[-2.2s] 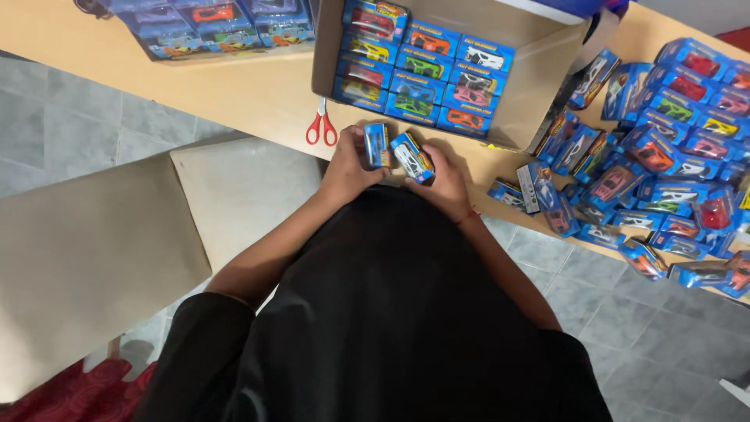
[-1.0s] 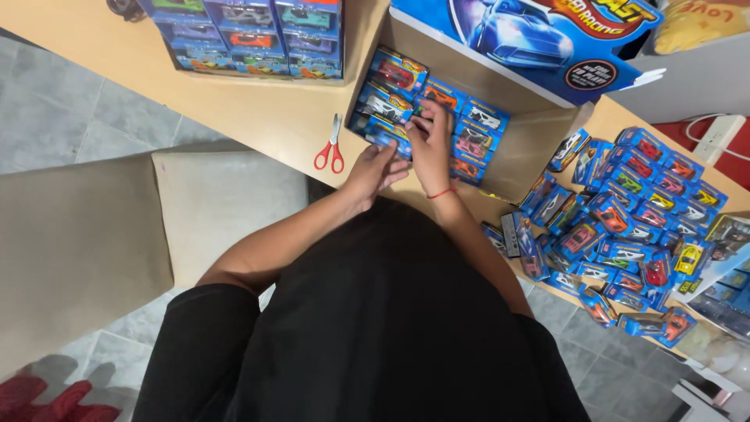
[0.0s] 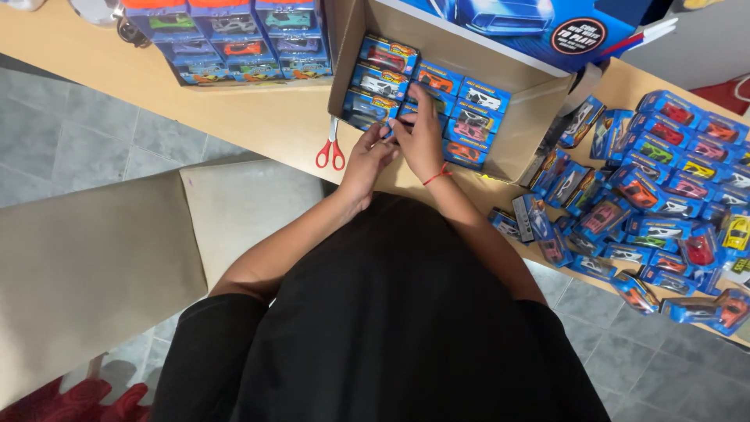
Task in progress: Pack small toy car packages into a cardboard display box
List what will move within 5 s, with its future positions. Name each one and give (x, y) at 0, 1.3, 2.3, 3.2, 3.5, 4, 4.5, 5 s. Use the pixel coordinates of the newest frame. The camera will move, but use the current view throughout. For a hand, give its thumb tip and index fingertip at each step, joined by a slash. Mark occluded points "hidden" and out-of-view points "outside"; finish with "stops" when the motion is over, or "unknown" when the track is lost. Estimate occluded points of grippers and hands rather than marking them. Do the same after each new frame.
blue package with gray-blue toy car: (370, 110) (372, 110) (423, 123) (440, 77) stops
blue package with red toy car: (527, 217) (527, 217) (527, 217) (527, 217) (527, 217) (527, 217) (527, 217) (550, 235)
blue package with white patterned toy car: (505, 223) (505, 223) (505, 223) (505, 223) (505, 223) (505, 223) (513, 227) (522, 232)
left hand: (395, 144)/(382, 122) (358, 138)/(345, 94) (350, 137)/(338, 91) (350, 138)/(335, 85) (347, 139)/(333, 85) (350, 147)/(335, 91) (354, 175)/(340, 128) (512, 256)/(540, 221)
right hand: (394, 121)/(413, 86) (377, 130)/(395, 82) (432, 140)/(443, 108) (371, 122)/(359, 101) (364, 108)/(352, 93) (402, 119)/(394, 97) (498, 223)/(517, 217) (548, 253)/(587, 256)

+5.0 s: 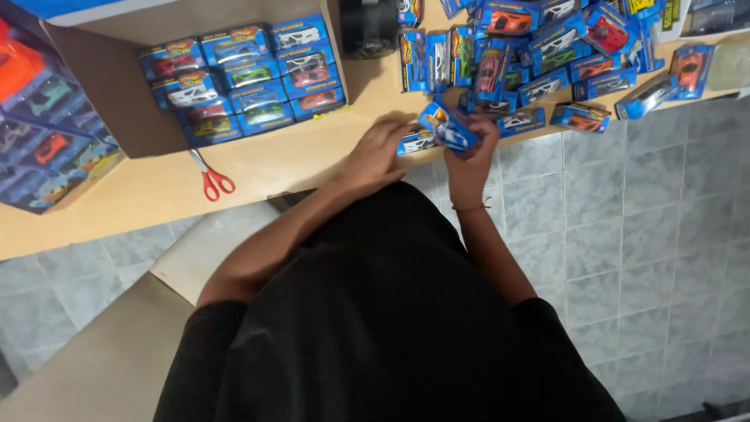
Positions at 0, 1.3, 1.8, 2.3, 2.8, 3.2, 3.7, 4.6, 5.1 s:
blue package with red toy car: (449, 125) (268, 171) (230, 110) (259, 96) (267, 67) (271, 48) (258, 92) (305, 59) (310, 60)
blue package with white patterned toy car: (416, 142) hidden (292, 165) stops
left hand: (414, 172)/(416, 123) (276, 183)/(258, 163) (245, 191)/(236, 162) (237, 193)/(240, 169) (233, 194)/(238, 173) (235, 200)/(241, 182) (231, 169)/(228, 140) (280, 51)/(281, 39) (297, 74)/(296, 43)
right hand: (445, 147)/(476, 127) (255, 177)/(272, 162) (221, 132)/(203, 104) (256, 112)/(242, 81) (275, 89)/(267, 60) (285, 85)/(270, 38) (249, 79)/(258, 80) (401, 177)/(394, 167) (483, 150)/(492, 133)

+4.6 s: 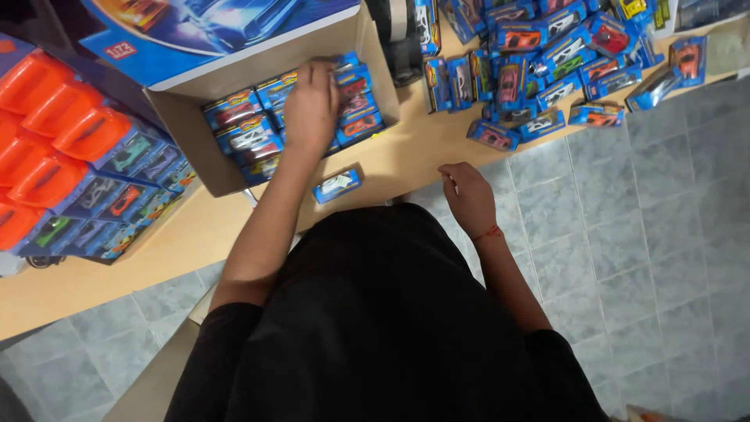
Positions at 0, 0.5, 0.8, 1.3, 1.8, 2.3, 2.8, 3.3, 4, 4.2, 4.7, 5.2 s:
blue package with red toy car: (352, 84) (353, 86) (351, 92) (336, 92) stops
blue package with pink toy car: (493, 136) (493, 136) (491, 134) (326, 81) (316, 76) (323, 67) stops
blue package with silver toy car: hidden hidden hidden hidden hidden hidden (515, 108) (515, 108) (467, 152) (380, 183) (334, 126) (293, 123)
blue package with black-and-white toy car: (541, 124) (541, 124) (541, 124) hidden hidden hidden (523, 136) (509, 131) (496, 120) (493, 139) (495, 133) (495, 133)
left hand: (332, 80)/(332, 69) (347, 98)/(345, 71) (345, 107)/(345, 80) (337, 115)/(335, 82) (328, 117)/(331, 97) (352, 123)/(353, 112) (362, 115)/(363, 104) (384, 157)/(388, 162) (481, 161)/(467, 131) (390, 190)/(364, 178) (333, 150)/(313, 129) (292, 141)/(278, 113)
right hand: (448, 179)/(440, 171) (519, 145)/(526, 128) (501, 141)/(519, 128) (360, 85)/(360, 61) (322, 60)/(332, 61) (410, 64)/(414, 50) (526, 134)/(532, 121) (522, 124)/(537, 90) (473, 164)/(474, 137) (504, 147)/(493, 129) (459, 165)/(456, 164) (451, 167)/(447, 168)

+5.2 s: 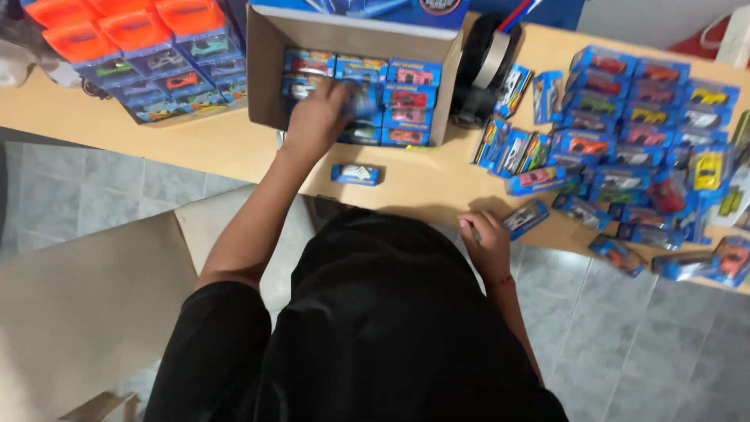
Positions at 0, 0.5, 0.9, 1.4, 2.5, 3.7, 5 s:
blue package with red toy car: (409, 98) (409, 98) (409, 98) (409, 98) hidden (373, 92) (392, 120)
blue package with silver toy car: (359, 103) (360, 98) (344, 105) (346, 122) (356, 100) (332, 89) (354, 94)
left hand: (348, 117)/(351, 88) (345, 116)/(358, 87) (341, 126)/(338, 92) (322, 134)/(317, 105) (314, 111)/(326, 74) (332, 117)/(330, 77) (346, 141)/(351, 106)
right hand: (464, 220)/(460, 219) (407, 224)/(405, 223) (352, 145)/(350, 109) (349, 139)/(358, 110) (359, 117)/(363, 71) (370, 100)/(391, 70) (390, 134)/(399, 119)

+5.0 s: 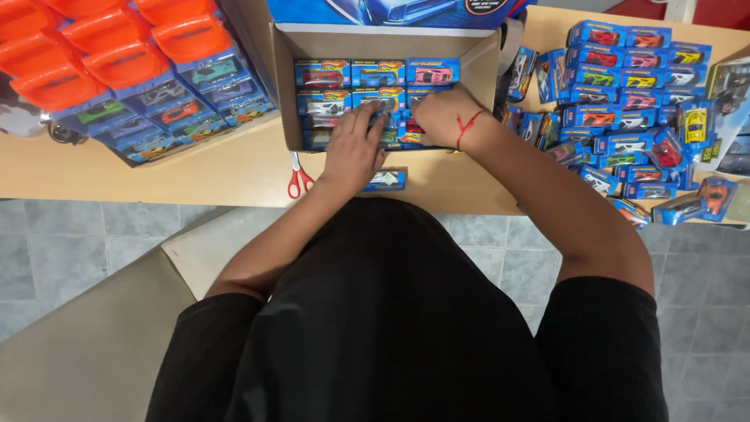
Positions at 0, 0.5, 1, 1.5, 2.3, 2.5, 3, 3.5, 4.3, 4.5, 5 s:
blue package with red toy car: (416, 122) (409, 114) (528, 158) (494, 179) (500, 183) (492, 181) (485, 180) (484, 182) (486, 190) (473, 189) (488, 201)
blue package with pink toy car: (432, 73) (432, 73) (432, 73) (437, 75) (430, 97) (420, 102) (424, 113) (424, 120) (400, 128) (410, 131) (453, 74)
left hand: (381, 152)/(384, 116) (381, 151)/(383, 114) (424, 95)/(430, 58) (430, 88)/(435, 81) (425, 117)/(407, 73) (412, 131)/(412, 123) (405, 123)/(388, 85) (399, 96)/(416, 92) (380, 146)/(398, 112) (418, 148)/(413, 109) (457, 99)/(460, 42)
right hand: (425, 138)/(429, 121) (418, 129)/(425, 107) (547, 175)/(563, 133) (507, 192)/(509, 165) (514, 197)/(515, 165) (505, 199)/(512, 160) (499, 193)/(501, 161) (500, 195)/(500, 162) (501, 207)/(507, 171) (486, 205)/(492, 168) (503, 217)/(504, 185)

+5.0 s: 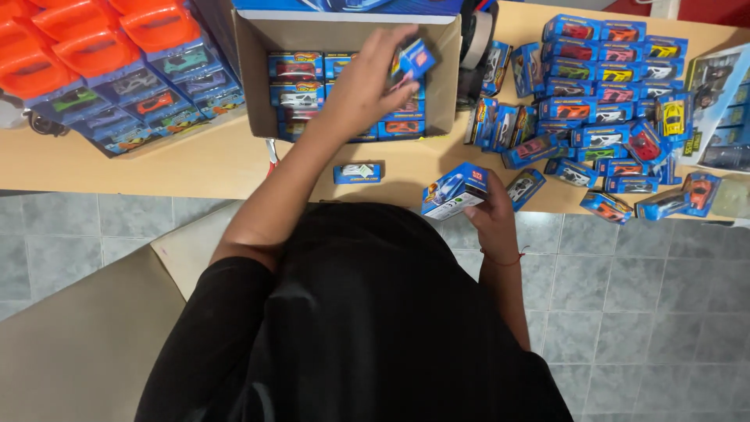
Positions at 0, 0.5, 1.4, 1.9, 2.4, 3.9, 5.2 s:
blue package with gray-blue toy car: (339, 67) (339, 67) (339, 67) (355, 54) (345, 69) (345, 69) hidden
blue package with red toy car: (455, 191) (460, 196) (446, 185) (458, 185) (454, 172) (427, 161) (427, 161)
blue package with pink toy car: (411, 62) (403, 74) (404, 91) (401, 85) stops
left hand: (415, 85)/(412, 28) (404, 71)/(402, 38) (396, 99)/(411, 55) (395, 79)/(381, 82) (335, 89)/(319, 43) (240, 110)/(257, 109) (245, 115)/(260, 113)
right hand: (466, 205)/(468, 173) (467, 209)/(474, 178) (454, 197)/(458, 171) (468, 198)/(472, 168) (456, 184)/(462, 167) (361, 73)/(340, 46) (287, 77)/(294, 44)

